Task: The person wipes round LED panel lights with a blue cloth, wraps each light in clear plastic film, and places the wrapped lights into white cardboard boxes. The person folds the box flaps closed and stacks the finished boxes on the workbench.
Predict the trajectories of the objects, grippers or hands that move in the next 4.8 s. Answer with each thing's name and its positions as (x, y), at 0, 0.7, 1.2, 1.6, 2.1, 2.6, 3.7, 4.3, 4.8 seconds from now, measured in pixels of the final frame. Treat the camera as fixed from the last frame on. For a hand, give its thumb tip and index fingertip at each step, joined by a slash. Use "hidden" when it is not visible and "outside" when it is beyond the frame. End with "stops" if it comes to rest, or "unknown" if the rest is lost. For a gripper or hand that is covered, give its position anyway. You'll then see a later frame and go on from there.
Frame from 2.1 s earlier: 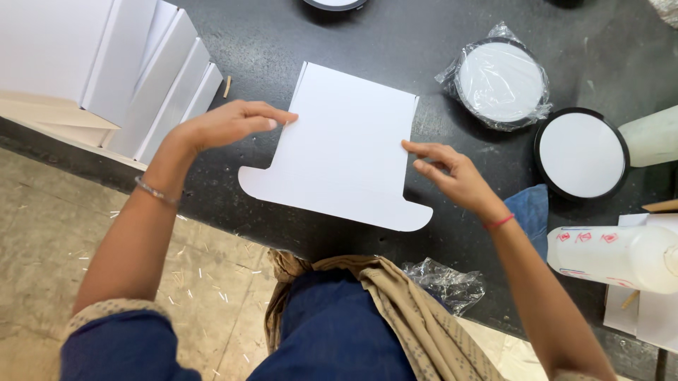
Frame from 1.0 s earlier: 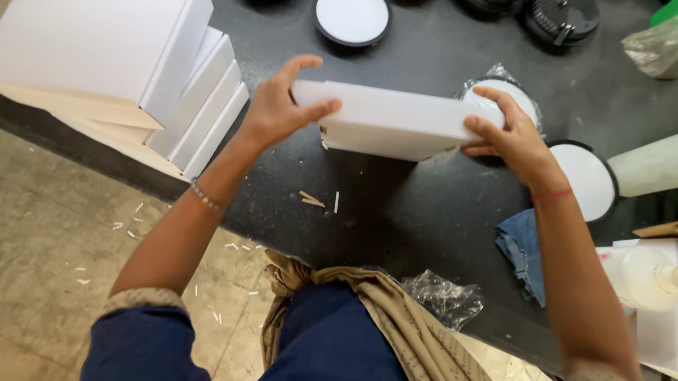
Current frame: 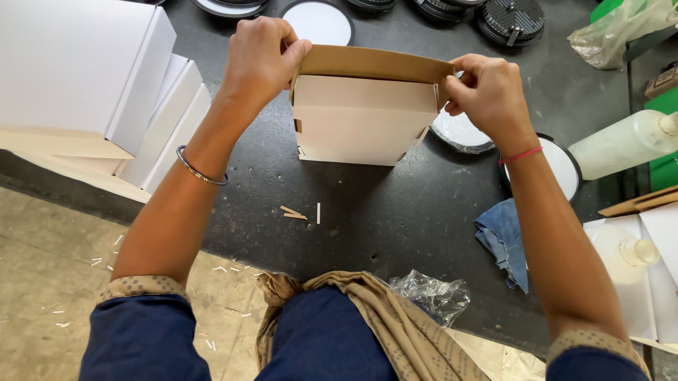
left hand: (309, 42)/(296, 51) (294, 52)/(292, 54) (302, 50)/(300, 50) (306, 59)/(304, 54) (307, 62)/(307, 54) (286, 84)/(292, 57) (292, 92)/(305, 55) (296, 73)/(299, 53) (292, 65)/(308, 50)
right hand: (449, 77)/(445, 70) (449, 80)/(445, 73) (450, 84)/(447, 76) (448, 87)/(445, 75) (444, 87)/(446, 77) (445, 92)/(446, 84) (440, 111)/(443, 88) stops

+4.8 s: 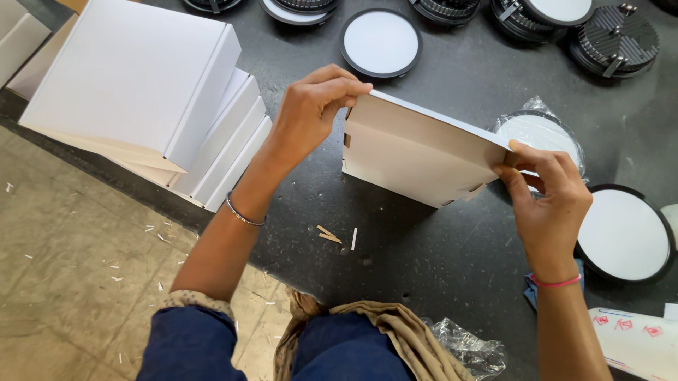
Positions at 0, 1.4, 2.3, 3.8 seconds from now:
white cardboard box: (418, 150) (416, 153) (422, 152) (247, 71)
left hand: (347, 96)/(366, 85) (355, 119)/(354, 104) (349, 180)/(342, 174) (168, 147)/(150, 133)
right hand: (500, 165)/(514, 143) (503, 173)/(504, 151) (374, 269)/(370, 261) (490, 204)/(468, 213)

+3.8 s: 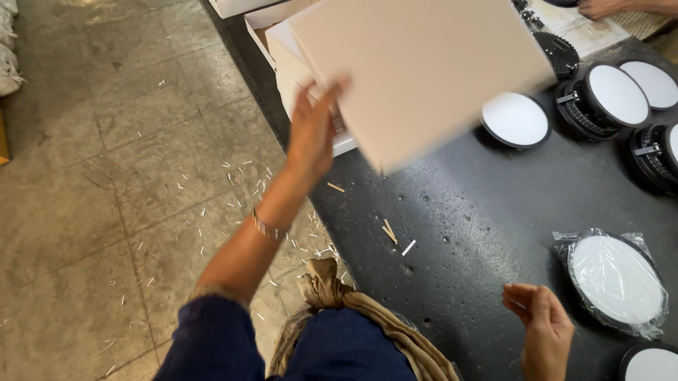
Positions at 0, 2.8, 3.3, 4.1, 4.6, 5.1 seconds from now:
white cardboard box: (418, 69) hidden hidden (371, 46) stops
white cardboard box: hidden outside outside (521, 260) (456, 241) (434, 198)
plastic-wrapped round LED light: (617, 280) (617, 280) (617, 280) (617, 280) (617, 280) (675, 282)
right hand: (545, 290)/(517, 289) outside outside (431, 278)/(458, 267) (557, 303)/(596, 293) outside

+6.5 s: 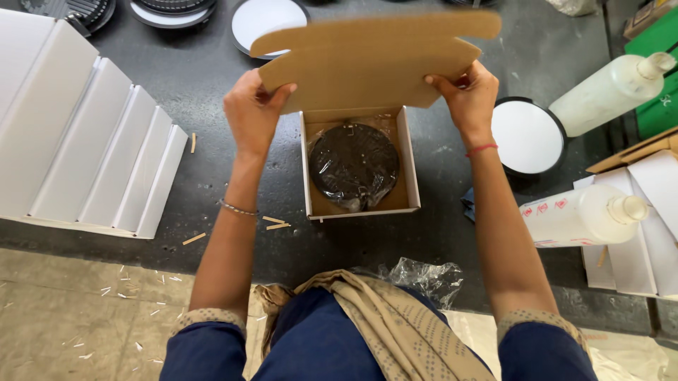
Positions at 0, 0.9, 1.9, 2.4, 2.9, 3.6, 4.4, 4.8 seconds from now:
white cardboard box: (360, 153) (353, 170) (360, 111) (361, 109) (361, 109) (356, 108) (357, 110) (361, 98)
left hand: (294, 86)/(282, 73) (296, 220)/(300, 173) (299, 86)/(286, 71) (294, 32)/(285, 45) (299, 34)/(288, 46) (299, 32)/(286, 44) (291, 62)/(286, 55) (293, 98)/(293, 84)
right hand: (430, 76)/(441, 63) (403, 230)/(401, 175) (446, 108)/(451, 83) (452, 74)/(448, 67) (446, 84)/(446, 65) (448, 91)/(446, 67) (449, 96)/(448, 70) (426, 117)/(434, 98)

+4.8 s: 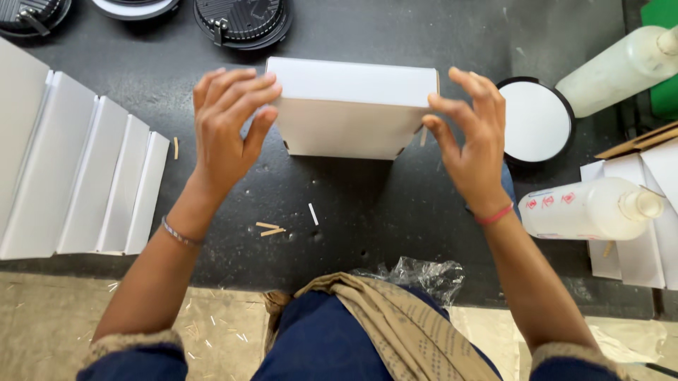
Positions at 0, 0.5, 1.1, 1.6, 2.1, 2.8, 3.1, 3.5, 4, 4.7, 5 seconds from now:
white cardboard box: (352, 109) (359, 109) (360, 94) (357, 93) (357, 113) (400, 151) (399, 151) (402, 147) (415, 145) (381, 148) (320, 144)
left hand: (277, 107)/(276, 90) (271, 94)/(278, 92) (291, 121)/(280, 115) (284, 106)/(281, 104) (238, 172)/(231, 162) (229, 123)/(182, 120) (239, 120)/(211, 116) (295, 291)/(289, 290) (216, 257)/(202, 273) (213, 312)/(212, 313) (178, 313)/(146, 307)
right hand: (425, 119)/(433, 97) (437, 126)/(443, 127) (354, 185)/(357, 186) (397, 71)/(418, 31) (416, 129)/(432, 88) (447, 160)/(439, 145) (448, 161)/(440, 147) (452, 156)/(443, 141) (470, 153)/(456, 140) (440, 159)/(436, 140) (377, 154)/(372, 126)

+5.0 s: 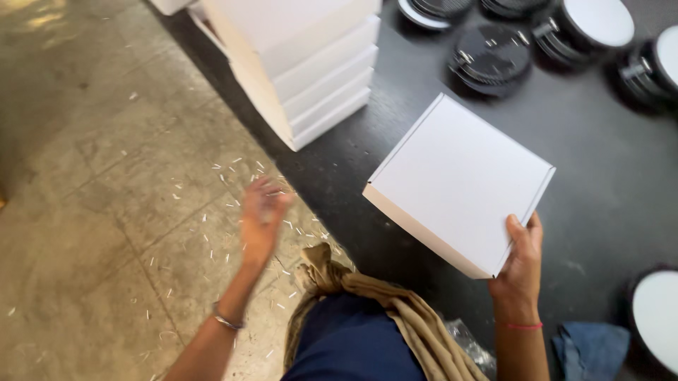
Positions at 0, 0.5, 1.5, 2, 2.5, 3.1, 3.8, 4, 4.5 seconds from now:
white cardboard box: (461, 182) (291, 3) outside hidden hidden hidden outside stops
clear plastic film: (466, 344) (466, 344) (466, 344) (466, 344) (466, 344) (451, 310) (454, 252) (458, 241) (461, 230)
left hand: (283, 198)/(269, 179) (196, 11)/outside outside unknown
right hand: (511, 218)/(520, 199) (412, 1)/outside outside (439, 241)/(440, 234) outside (534, 342)/(529, 341) (444, 251)/(449, 235) (429, 232)/(455, 205) (432, 232)/(475, 204)

